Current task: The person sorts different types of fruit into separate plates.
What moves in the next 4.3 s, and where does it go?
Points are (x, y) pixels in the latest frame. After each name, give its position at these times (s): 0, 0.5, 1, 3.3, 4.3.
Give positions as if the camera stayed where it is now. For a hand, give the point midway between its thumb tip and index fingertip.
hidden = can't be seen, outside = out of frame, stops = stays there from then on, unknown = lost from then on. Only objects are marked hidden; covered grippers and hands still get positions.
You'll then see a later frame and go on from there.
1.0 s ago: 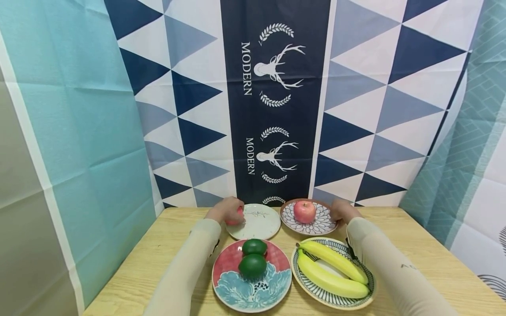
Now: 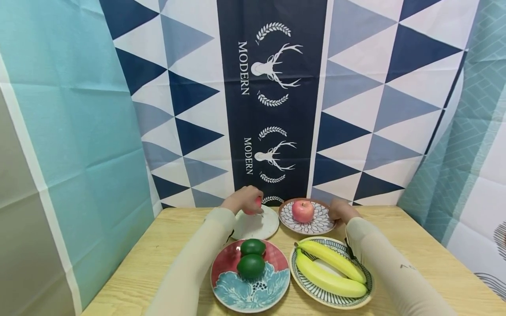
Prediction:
red apple: (254, 205) (272, 201) (288, 202) (318, 218) (317, 218)
left hand: (270, 207) (286, 206) (301, 206) (321, 214) (308, 210)

